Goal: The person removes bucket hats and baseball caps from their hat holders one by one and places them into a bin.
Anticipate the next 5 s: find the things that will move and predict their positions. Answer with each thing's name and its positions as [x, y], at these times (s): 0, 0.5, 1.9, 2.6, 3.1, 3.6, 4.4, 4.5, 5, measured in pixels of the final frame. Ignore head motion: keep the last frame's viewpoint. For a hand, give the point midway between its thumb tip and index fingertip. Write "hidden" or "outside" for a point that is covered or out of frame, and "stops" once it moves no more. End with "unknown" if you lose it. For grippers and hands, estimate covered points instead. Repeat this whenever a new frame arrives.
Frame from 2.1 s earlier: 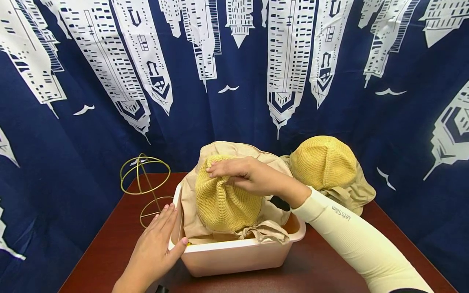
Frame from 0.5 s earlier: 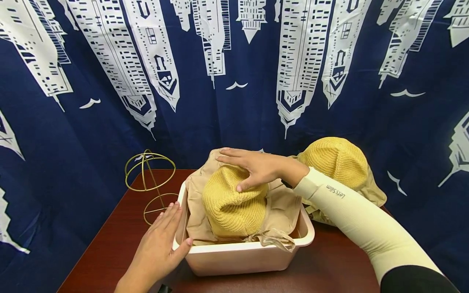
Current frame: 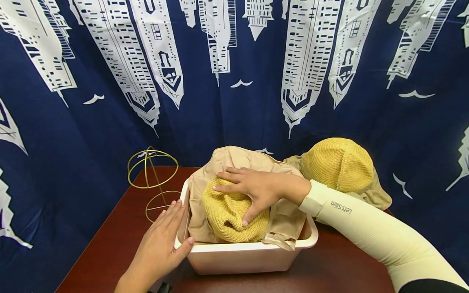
yellow straw bucket hat with beige brim: [238, 205] [237, 210] [240, 212] [236, 215] [235, 217] [240, 215] [238, 218] [235, 218] [233, 220]
right hand: [232, 205] [227, 218] [233, 186] [218, 218] [219, 217] [268, 181] [243, 203] [235, 208] [223, 214]

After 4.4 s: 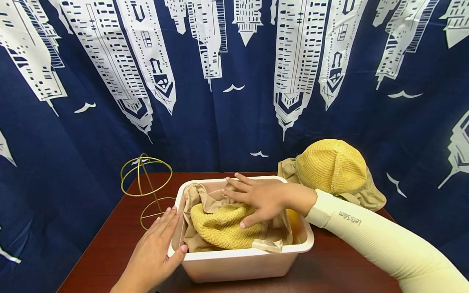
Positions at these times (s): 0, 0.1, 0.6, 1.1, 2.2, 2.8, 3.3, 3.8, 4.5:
right hand: [237, 207] [228, 212] [217, 219] [228, 207] [309, 186] [339, 147] [336, 149] stops

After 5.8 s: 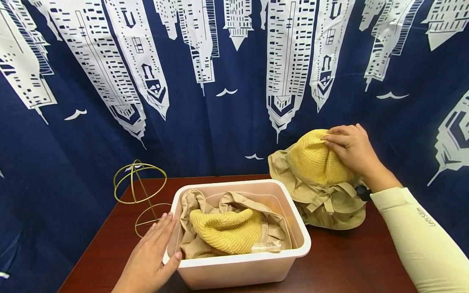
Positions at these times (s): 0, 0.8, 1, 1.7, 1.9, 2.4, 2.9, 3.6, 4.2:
yellow straw bucket hat with khaki brim: [321, 168] [319, 147] [314, 144] [293, 142] [280, 144] [253, 159] [237, 185] [229, 207] [231, 209]
right hand: [330, 142] [336, 120] [331, 117] [308, 113] [297, 116] [272, 130] [253, 159] [236, 200] [228, 212]

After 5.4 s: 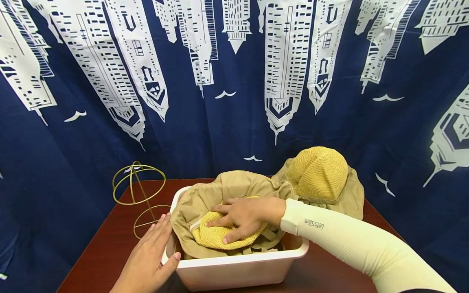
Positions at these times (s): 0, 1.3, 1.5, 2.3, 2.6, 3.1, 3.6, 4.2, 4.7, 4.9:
yellow straw bucket hat with khaki brim: [230, 218] [234, 216] [235, 216] [234, 215] [233, 215] [228, 217] [224, 223] [228, 230] [231, 234] [230, 233]
right hand: [219, 233] [277, 181] [278, 184] [270, 174] [262, 174] [234, 191] [216, 211] [217, 230] [223, 233] [222, 229]

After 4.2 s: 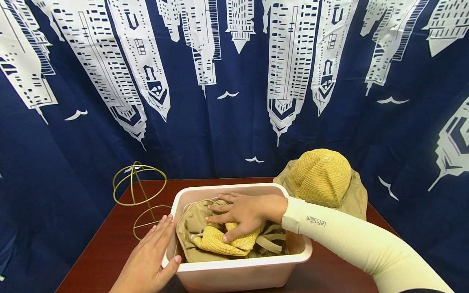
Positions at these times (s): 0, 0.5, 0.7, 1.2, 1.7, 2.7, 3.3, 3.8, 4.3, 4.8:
right hand: [219, 232] [224, 235] [223, 232] [233, 206] [272, 198] [298, 188] [328, 155] [321, 158] [320, 156] [321, 153]

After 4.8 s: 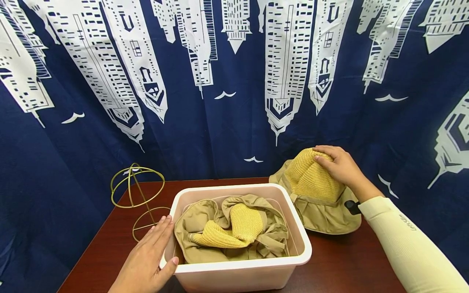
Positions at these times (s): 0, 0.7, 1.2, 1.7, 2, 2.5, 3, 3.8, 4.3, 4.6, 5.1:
yellow straw bucket hat with khaki brim and bow: [318, 186] [315, 182] [321, 172] [331, 160] [330, 155] [307, 144] [258, 162] [224, 211] [225, 215] [225, 216] [220, 215]
right hand: [319, 152] [327, 146] [341, 133] [354, 118] [355, 110] [330, 97] [274, 117] [231, 185] [232, 224] [224, 229] [222, 231]

